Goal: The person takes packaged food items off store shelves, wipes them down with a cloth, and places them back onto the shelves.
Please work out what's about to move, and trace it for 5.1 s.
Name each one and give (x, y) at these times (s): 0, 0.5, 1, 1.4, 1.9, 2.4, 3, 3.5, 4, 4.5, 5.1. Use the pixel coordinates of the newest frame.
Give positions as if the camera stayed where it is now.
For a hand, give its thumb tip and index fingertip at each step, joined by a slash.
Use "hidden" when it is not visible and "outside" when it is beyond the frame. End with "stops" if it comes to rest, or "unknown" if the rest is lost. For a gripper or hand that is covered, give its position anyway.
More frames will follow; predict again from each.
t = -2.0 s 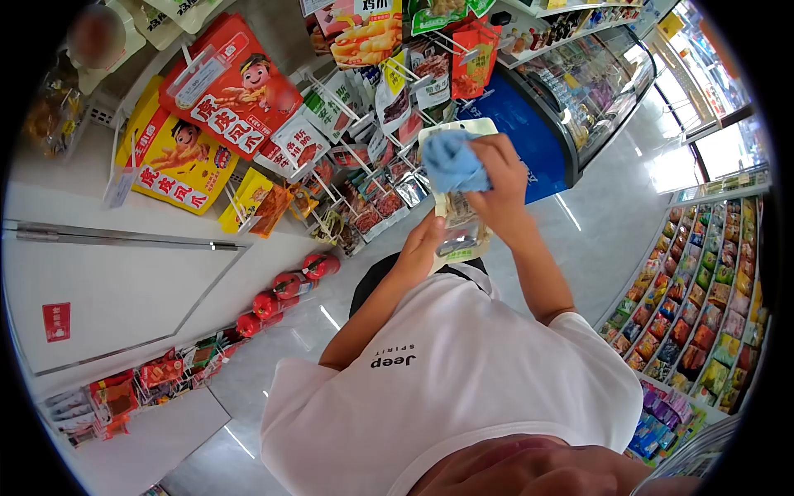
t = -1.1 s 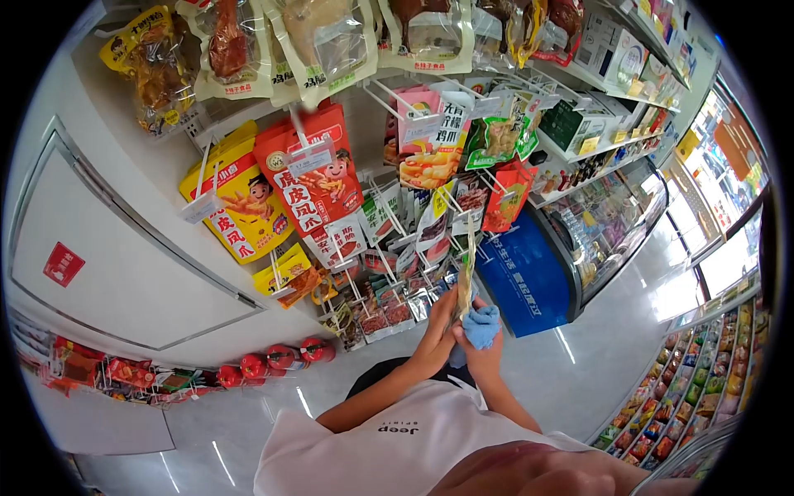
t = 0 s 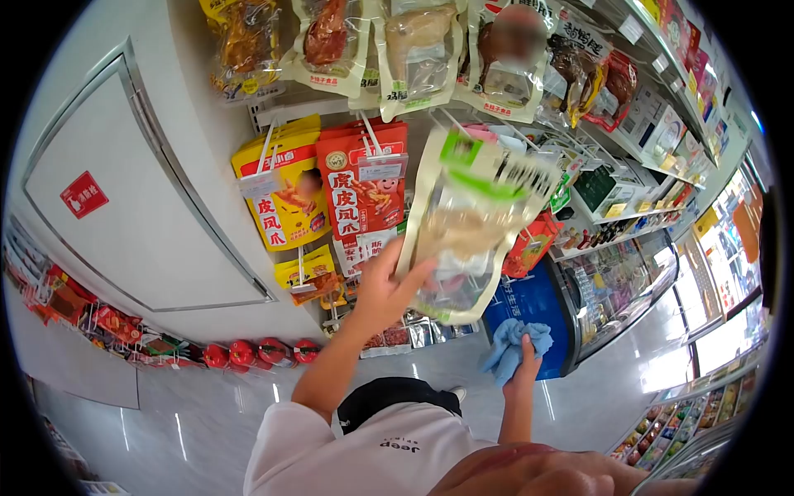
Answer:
blue cloth: (514, 346) (500, 365) (499, 366) (497, 367) (492, 369) (494, 367) (486, 365) (479, 362) (477, 360) (487, 358) (473, 333)
pale chicken leg pack with green label: (469, 226) (468, 65) (461, 64) (457, 70) (430, 59) stops
brown chicken leg pack with red label: (329, 40) (329, 40) (329, 40) (329, 40) (329, 40) (329, 40) (343, 34) (337, 35) (348, 51) (403, 305) (454, 364)
left hand: (429, 265)/(426, 240) (444, 61)/(417, 36) (436, 61)/(407, 39) (438, 63)/(398, 40) (416, 69)/(386, 69) (350, 69)/(288, 44) (350, 63)/(305, 55) (341, 67)/(307, 57) (338, 78)/(302, 59) (410, 350)/(403, 300) (451, 380)/(459, 355)
right hand: (526, 336)/(527, 327) (513, 352)/(514, 347) (512, 352)/(512, 346) (509, 353)/(510, 346) (502, 354)/(503, 348) (504, 352)/(502, 347) (500, 359)/(494, 345) (496, 354)/(489, 342) (492, 353)/(484, 342) (503, 352)/(492, 343) (467, 357)/(473, 328)

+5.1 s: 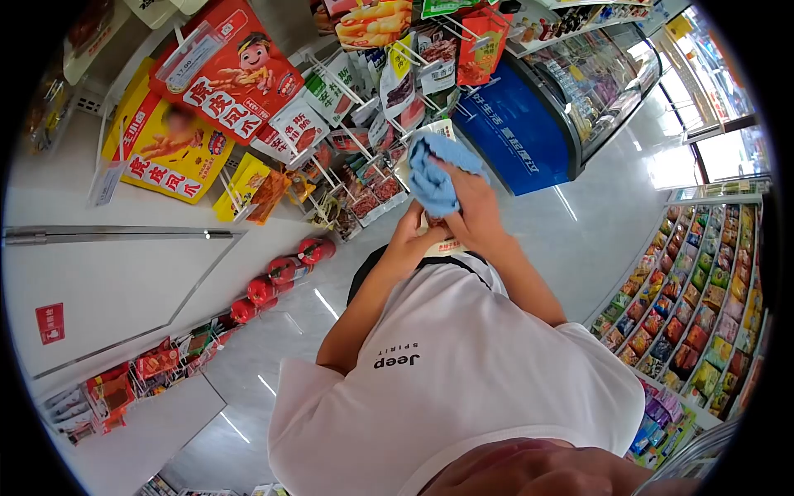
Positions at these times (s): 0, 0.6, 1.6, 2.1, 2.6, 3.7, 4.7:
blue cloth: (439, 172) (454, 174) (477, 182) (469, 211) (452, 217) (464, 203) (486, 193)
brown chicken leg pack with red label: (437, 213) (447, 216) (453, 192) (441, 166) (431, 152) (414, 157) (452, 166)
left hand: (442, 233)/(440, 200) (454, 240)/(451, 205) (457, 219)/(453, 179) (431, 186)/(440, 163) (424, 177)/(428, 152) (416, 182)/(400, 155) (457, 198)/(432, 164)
right hand: (445, 205)/(436, 166) (458, 201)/(456, 162) (488, 202)/(486, 167) (475, 233)/(476, 201) (462, 246)/(458, 208) (472, 223)/(468, 198) (479, 211)/(482, 182)

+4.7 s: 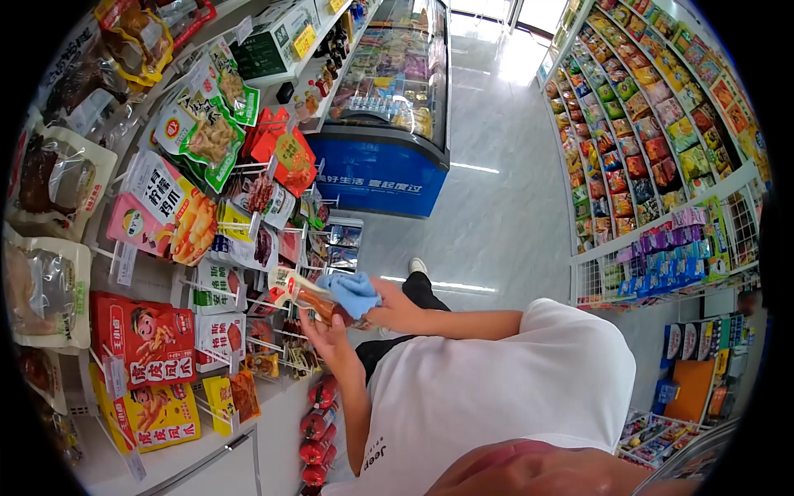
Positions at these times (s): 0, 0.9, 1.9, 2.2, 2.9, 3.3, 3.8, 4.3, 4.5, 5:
blue cloth: (351, 294) (322, 279) (321, 301) (328, 307) (343, 301) (330, 305) (343, 348) (337, 325) (341, 327) (345, 328)
brown chicken leg pack with red label: (311, 300) (331, 324) (337, 339) (342, 354) (342, 316) (320, 322) (289, 319) (295, 319) (300, 320) (308, 321)
left hand: (335, 317)/(303, 305) (314, 327)/(324, 304) (318, 337)/(329, 322) (318, 336)/(331, 306) (324, 327)/(334, 302) (311, 331)/(314, 306) (295, 339)/(311, 301) (293, 335)/(303, 305) (299, 337)/(305, 308) (305, 335)/(303, 310)
right hand: (356, 312)/(343, 287) (332, 299)/(317, 268) (341, 332)/(316, 316) (346, 342)/(321, 327) (357, 326)/(336, 302) (341, 331)/(324, 299) (364, 369)/(341, 353) (345, 343)/(324, 311) (346, 341)/(325, 319) (340, 331)/(323, 322)

